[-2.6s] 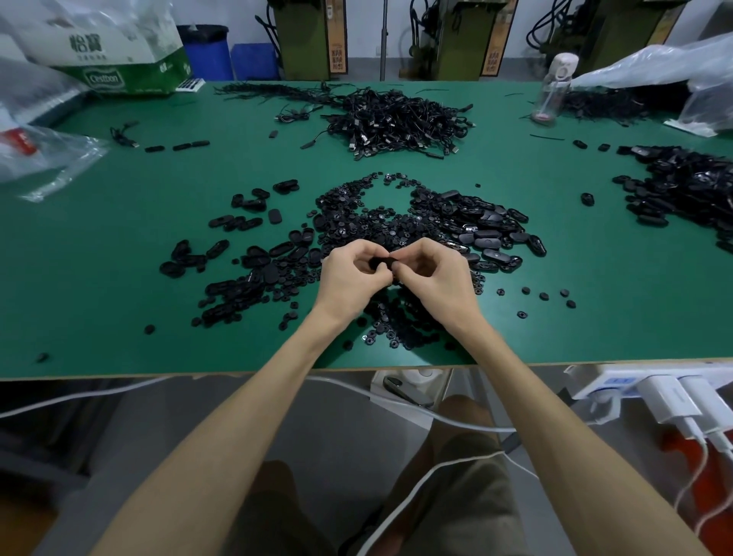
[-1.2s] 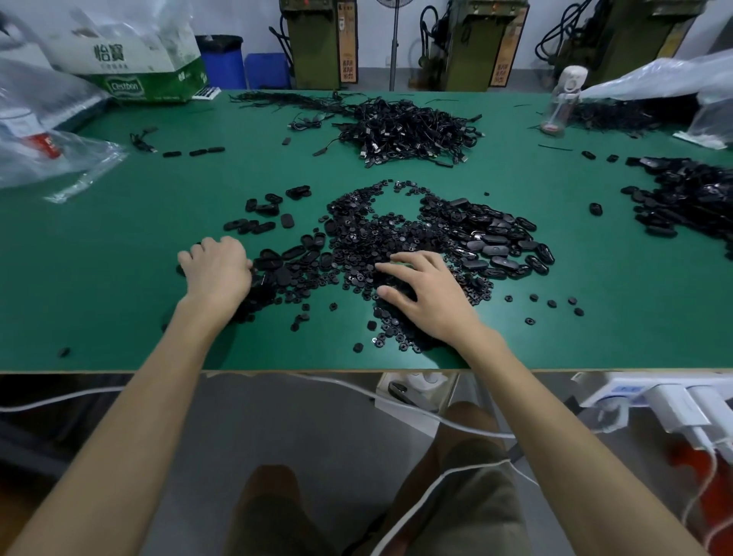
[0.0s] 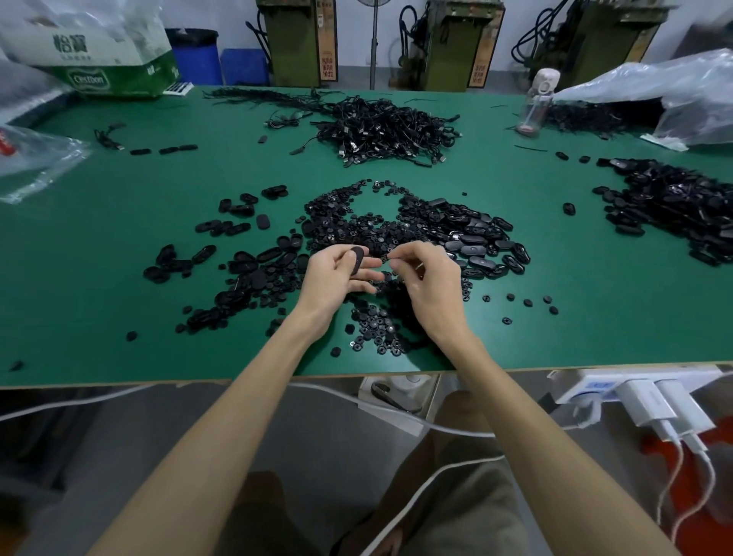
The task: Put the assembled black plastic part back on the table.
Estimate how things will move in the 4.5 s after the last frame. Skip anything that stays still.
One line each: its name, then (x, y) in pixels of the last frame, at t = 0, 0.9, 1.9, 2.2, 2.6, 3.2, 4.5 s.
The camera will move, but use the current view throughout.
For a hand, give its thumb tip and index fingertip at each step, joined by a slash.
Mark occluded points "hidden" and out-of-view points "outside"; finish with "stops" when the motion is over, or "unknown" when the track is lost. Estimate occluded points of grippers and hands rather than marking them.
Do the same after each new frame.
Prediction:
black oval plastic shell: (356, 259) (365, 252) (377, 260) (375, 260) (377, 260) (375, 258) (381, 262)
left hand: (352, 251)/(363, 253) (362, 267)/(371, 256) (373, 269)/(378, 269) (375, 269)/(376, 271) (378, 267)/(379, 269) (374, 265)/(378, 270) (379, 271)/(383, 272)

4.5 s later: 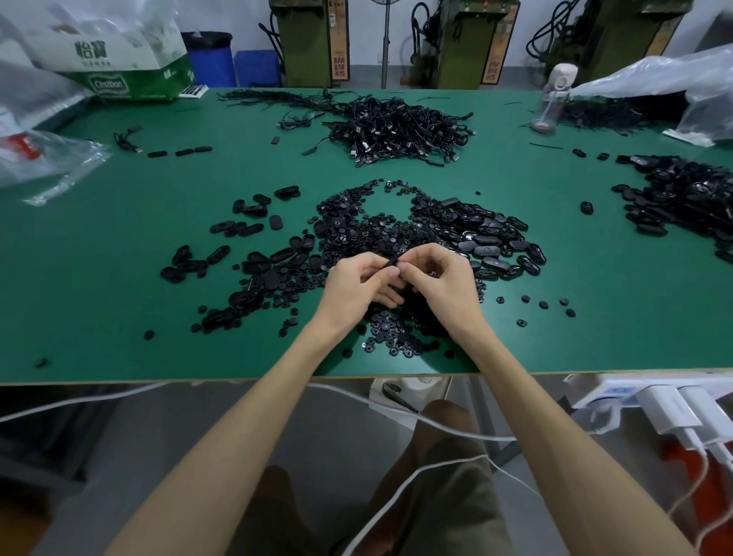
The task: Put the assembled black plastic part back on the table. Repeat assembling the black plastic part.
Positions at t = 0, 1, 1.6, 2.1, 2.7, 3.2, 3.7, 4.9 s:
black oval plastic shell: (393, 263) (389, 258) (391, 263) (382, 267) (424, 235) hidden hidden hidden
black oval plastic shell: (218, 254) (218, 254) (218, 254) (218, 254) (218, 254) hidden hidden (381, 259)
left hand: (392, 272)/(395, 272) (380, 264)/(385, 271) (385, 271)/(391, 274) (382, 271)/(387, 275) (357, 245)/(364, 239) (211, 259)/(220, 263) (295, 235)/(299, 218) (378, 268)/(379, 247)
right hand: (403, 267)/(401, 264) (404, 267)/(390, 249) (401, 266)/(400, 261) (401, 271)/(391, 264) (441, 251)/(435, 224) (402, 265)/(408, 236) (378, 286)/(374, 280) (401, 265)/(402, 260)

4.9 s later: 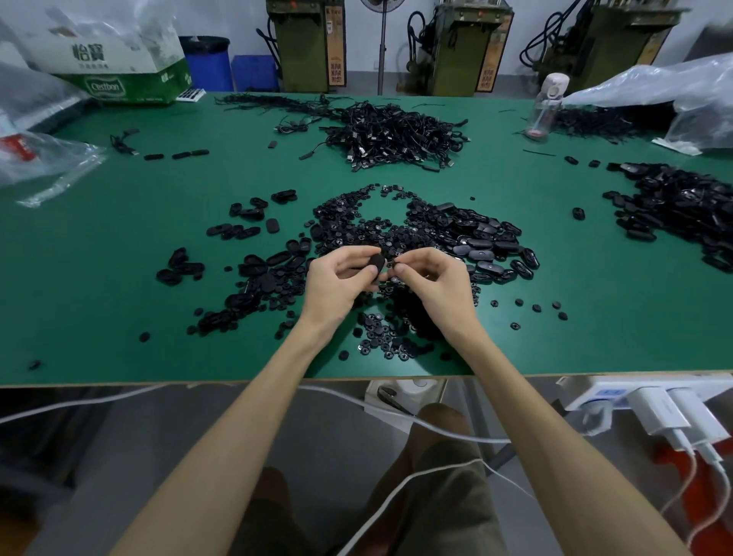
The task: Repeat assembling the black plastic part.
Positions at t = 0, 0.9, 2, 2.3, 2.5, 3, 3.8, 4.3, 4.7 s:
left hand: (374, 271)/(375, 250) (378, 271)/(379, 260) (376, 274)/(378, 262) (375, 277)/(378, 260) (375, 278)/(379, 262) (385, 279)/(383, 267) stops

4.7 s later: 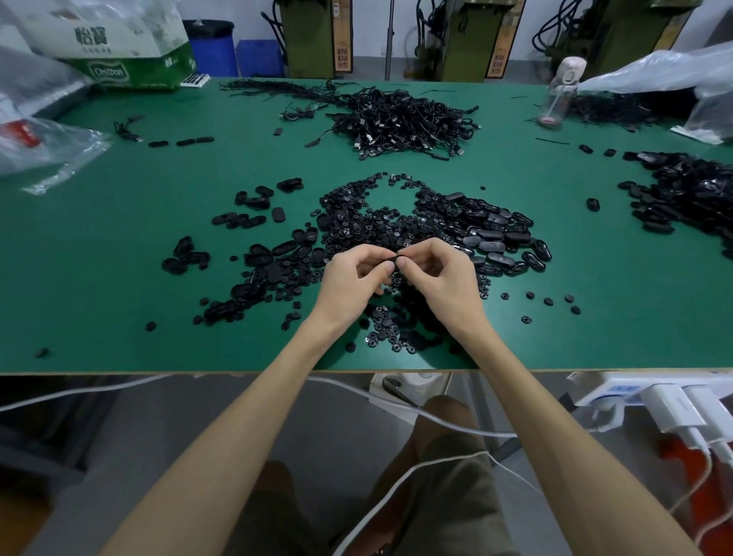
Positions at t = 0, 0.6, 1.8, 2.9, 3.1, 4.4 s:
left hand: (387, 266)/(392, 257) (393, 268)/(397, 257) (394, 270)/(394, 259) (384, 271)/(390, 261) (384, 272)/(391, 263) (233, 246)/(253, 216)
right hand: (400, 260)/(401, 259) (401, 261)/(403, 259) (399, 264)/(402, 258) (397, 270)/(399, 267) (397, 271)/(399, 268) (424, 256)/(432, 221)

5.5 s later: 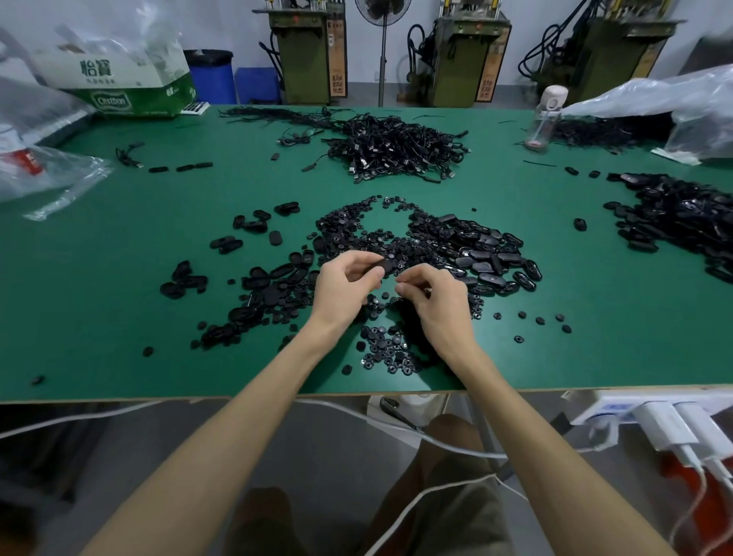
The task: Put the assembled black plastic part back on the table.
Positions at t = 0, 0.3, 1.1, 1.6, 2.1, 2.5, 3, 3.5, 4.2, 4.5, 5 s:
black oval plastic shell: (384, 266) (384, 272) (389, 271) (387, 274) (391, 279) (393, 282) (396, 283) (397, 282) (391, 281) (400, 273) (540, 257)
left hand: (378, 270)/(380, 260) (374, 282)/(379, 266) (379, 282)/(382, 268) (378, 283)/(382, 269) (384, 287)/(386, 273) (390, 291)/(391, 276) (388, 290)/(392, 282) (390, 288)/(391, 282) (384, 286)/(385, 279) (387, 277)/(389, 268) (212, 273)/(203, 255)
right hand: (399, 286)/(397, 283) (412, 272)/(410, 273) (405, 275)/(405, 274) (399, 285)/(397, 277) (400, 284)/(401, 275) (401, 285)/(398, 282) (392, 288)/(402, 285) (400, 285)/(401, 279) (401, 287)/(394, 274) (418, 275)/(407, 264) (436, 272)/(464, 228)

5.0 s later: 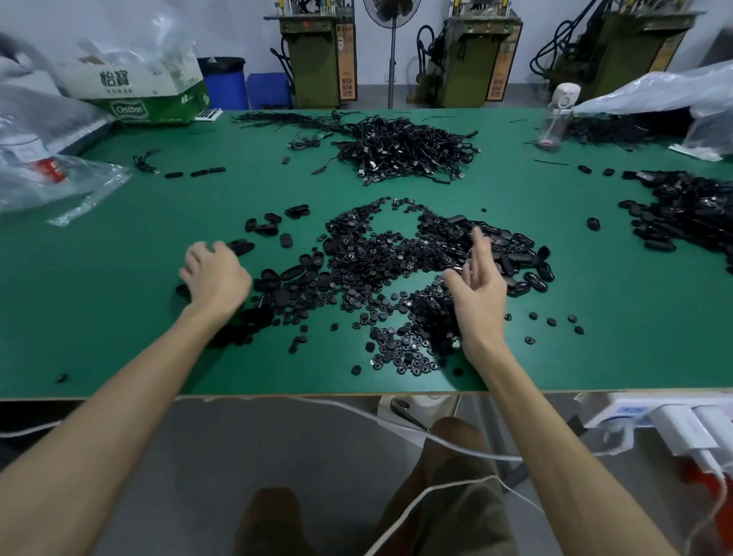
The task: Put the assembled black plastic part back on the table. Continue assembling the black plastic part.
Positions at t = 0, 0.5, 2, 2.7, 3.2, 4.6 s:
left hand: (225, 275)/(216, 258) (209, 275)/(219, 266) (364, 277)/(378, 271) (388, 286)/(389, 270) (382, 285)/(383, 270) (384, 288)/(383, 270)
right hand: (445, 273)/(473, 228) (394, 296)/(403, 276) (406, 283)/(403, 278) (409, 279)/(408, 277) (405, 284)/(408, 276) (409, 277)/(406, 281)

